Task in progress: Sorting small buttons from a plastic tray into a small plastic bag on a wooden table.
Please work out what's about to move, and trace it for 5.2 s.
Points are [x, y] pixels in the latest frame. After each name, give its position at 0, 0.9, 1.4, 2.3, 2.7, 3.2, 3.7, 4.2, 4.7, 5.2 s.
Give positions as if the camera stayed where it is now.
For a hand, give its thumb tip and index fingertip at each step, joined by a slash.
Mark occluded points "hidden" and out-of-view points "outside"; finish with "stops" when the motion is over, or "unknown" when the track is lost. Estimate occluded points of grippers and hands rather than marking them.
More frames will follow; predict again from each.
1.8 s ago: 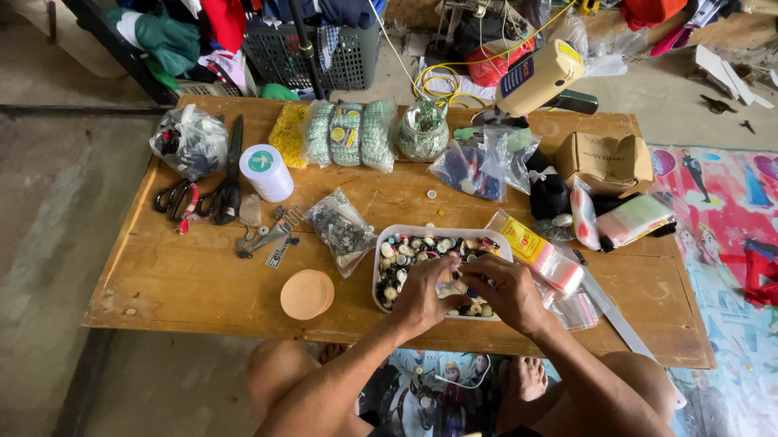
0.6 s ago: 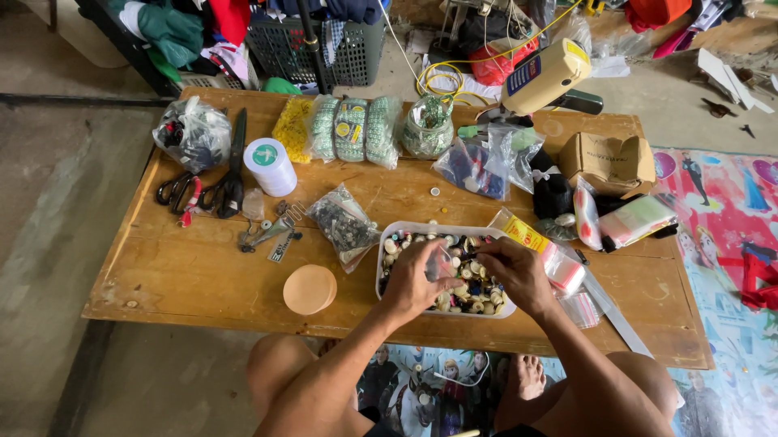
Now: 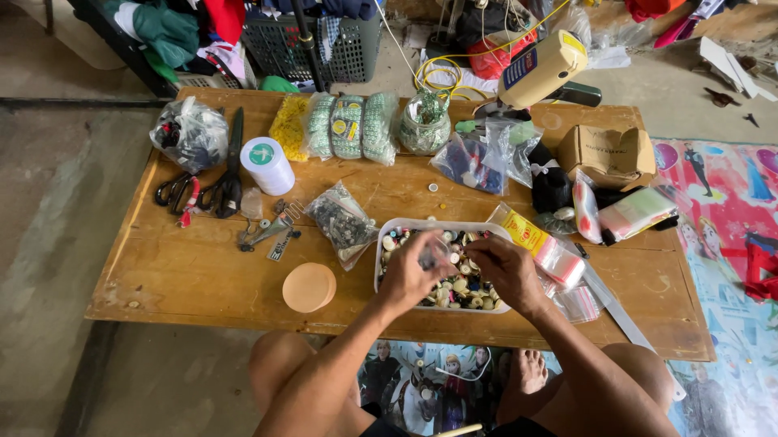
small clear plastic zip bag: [433, 254] [412, 245] [436, 261] [404, 239] [425, 255] [446, 270] [441, 268] [440, 263] [394, 235] [412, 250]
left hand: [459, 271]/[444, 234] [440, 259]/[419, 219] [461, 277]/[444, 237] [437, 242]/[415, 220] [428, 243]/[428, 249] [450, 270]/[446, 270] [450, 268]/[450, 264] [450, 267]/[455, 266] [399, 229]/[408, 229] [421, 241]/[429, 243]
right hand: [472, 255]/[466, 250] [432, 288]/[435, 278] [466, 254]/[464, 244] [432, 275]/[428, 266] [442, 269]/[441, 265] [462, 265]/[459, 265] [451, 278]/[444, 265] [446, 262]/[447, 249] [418, 279]/[411, 274] [459, 264]/[454, 256]

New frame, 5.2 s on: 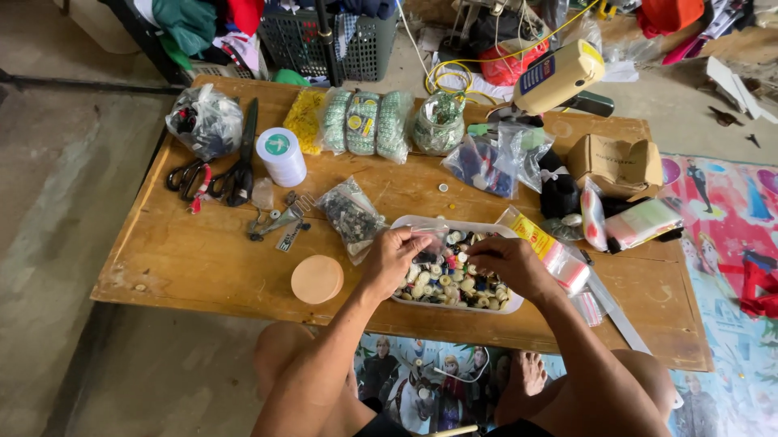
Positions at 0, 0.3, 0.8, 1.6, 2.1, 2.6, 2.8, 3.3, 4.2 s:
small clear plastic zip bag: [429, 244] [438, 252] [452, 265] [441, 260] [422, 233] [427, 240] [441, 255] [458, 259] [440, 248]
left hand: [439, 236]/[446, 238] [444, 241]/[452, 240] [470, 268]/[464, 271] [455, 260]/[456, 261] [425, 229]/[432, 226] [438, 243]/[429, 247] [460, 250]/[452, 258] [472, 264]/[465, 267] [460, 251]/[462, 249]
right hand: [472, 262]/[466, 253] [481, 246]/[482, 240] [464, 255]/[463, 249] [450, 261]/[447, 254] [412, 273]/[407, 259] [462, 252]/[458, 241] [487, 247]/[483, 232] [468, 254]/[465, 245] [452, 246]/[452, 238]

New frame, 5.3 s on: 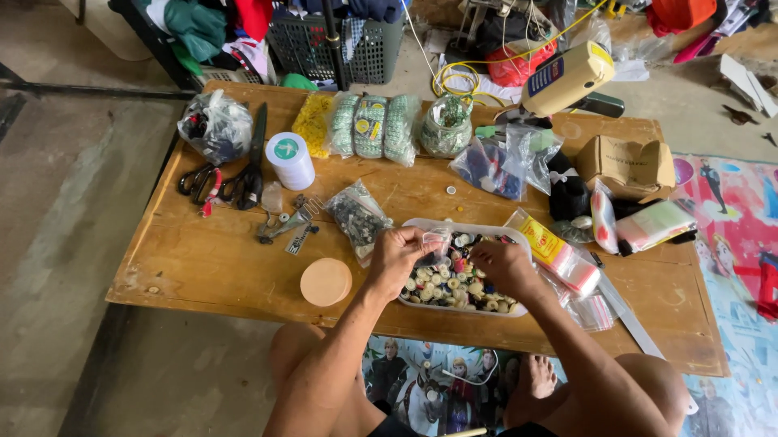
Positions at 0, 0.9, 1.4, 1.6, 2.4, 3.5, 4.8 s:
small clear plastic zip bag: [435, 246] [459, 268] [450, 251] [418, 234] [428, 246] [460, 272] [428, 239]
left hand: [442, 242]/[442, 241] [471, 270]/[474, 263] [450, 244]/[456, 246] [423, 230]/[424, 230] [437, 238]/[438, 243] [473, 269]/[475, 263] [432, 233]/[435, 236]
right hand: [473, 261]/[471, 253] [469, 267]/[465, 265] [469, 252]/[464, 238] [445, 258]/[441, 253] [470, 252]/[465, 245] [472, 265]/[469, 264] [467, 240]/[465, 232]

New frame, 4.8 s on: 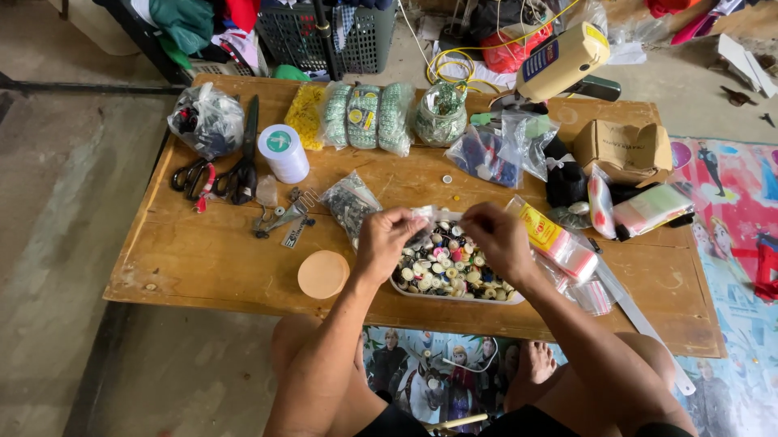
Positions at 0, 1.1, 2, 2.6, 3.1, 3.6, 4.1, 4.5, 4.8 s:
small clear plastic zip bag: [422, 226] [426, 237] [455, 261] [446, 253] [450, 253] [455, 262] [445, 238] [408, 219] [408, 226]
left hand: [426, 219]/[429, 222] [434, 229]/[432, 232] [467, 260]/[470, 258] [450, 253]/[454, 252] [460, 253]/[458, 253] [468, 261]/[470, 255] [449, 239]/[453, 235] [408, 213]/[412, 211] [410, 214]/[406, 222]
right hand: [461, 226]/[460, 218] [472, 237]/[468, 234] [471, 243]/[468, 242] [481, 244]/[482, 248] [478, 245]/[478, 235] [469, 257]/[462, 254] [463, 245]/[457, 235] [440, 253]/[437, 248] [410, 252]/[425, 247]

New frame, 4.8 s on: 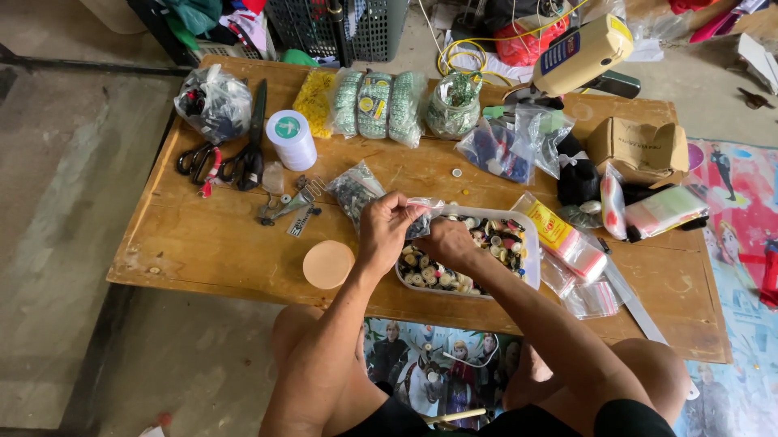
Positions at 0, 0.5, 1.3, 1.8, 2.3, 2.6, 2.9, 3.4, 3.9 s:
small clear plastic zip bag: [421, 218] [435, 225] [455, 240] [424, 215] [428, 221] [435, 226] [447, 235] [454, 245] [454, 246]
left hand: [423, 206]/[419, 214] [439, 220]/[434, 224] [471, 240]/[468, 230] [427, 208]/[423, 208] [434, 214]/[429, 216] [441, 219]/[437, 220] [457, 230]/[451, 226] [473, 246]/[467, 239] [465, 241]/[464, 234]
right hand: [418, 244]/[433, 240] [470, 229]/[467, 220] [466, 242]/[462, 235] [457, 247]/[450, 240] [442, 257]/[438, 255] [466, 245]/[462, 241] [485, 232]/[484, 223] [471, 239]/[467, 237] [463, 239]/[459, 235]

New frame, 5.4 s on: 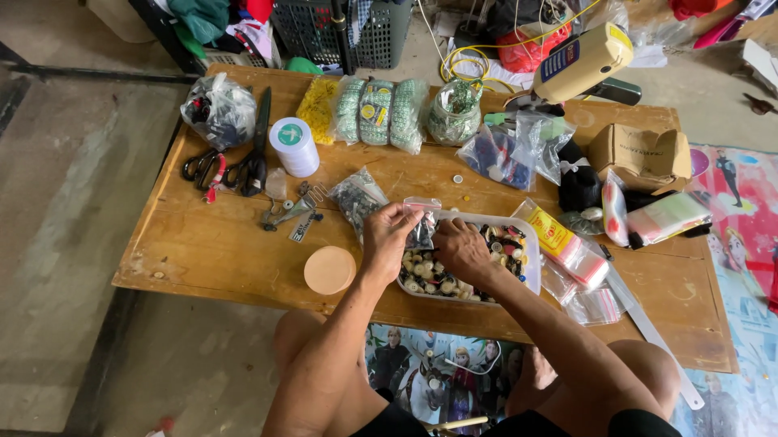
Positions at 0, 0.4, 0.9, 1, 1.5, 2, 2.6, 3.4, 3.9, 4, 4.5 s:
small clear plastic zip bag: [422, 223] [427, 230] [455, 250] [454, 250] [455, 246] [457, 237] [455, 245] [456, 242] [456, 244] [456, 243] [449, 239]
left hand: [422, 210]/[421, 210] [434, 219]/[433, 219] [473, 245]/[464, 243] [470, 246]/[464, 243] [470, 242]/[469, 233] [458, 230]/[461, 232] [457, 230]/[458, 231] [460, 225]/[459, 228] [460, 231]/[461, 234] [461, 232]/[462, 234] [450, 229]/[450, 235]
right hand: [433, 253]/[440, 247] [449, 241]/[447, 231] [471, 238]/[468, 230] [468, 242]/[461, 241] [465, 245]/[463, 240] [469, 236]/[472, 223] [464, 235]/[467, 237] stops

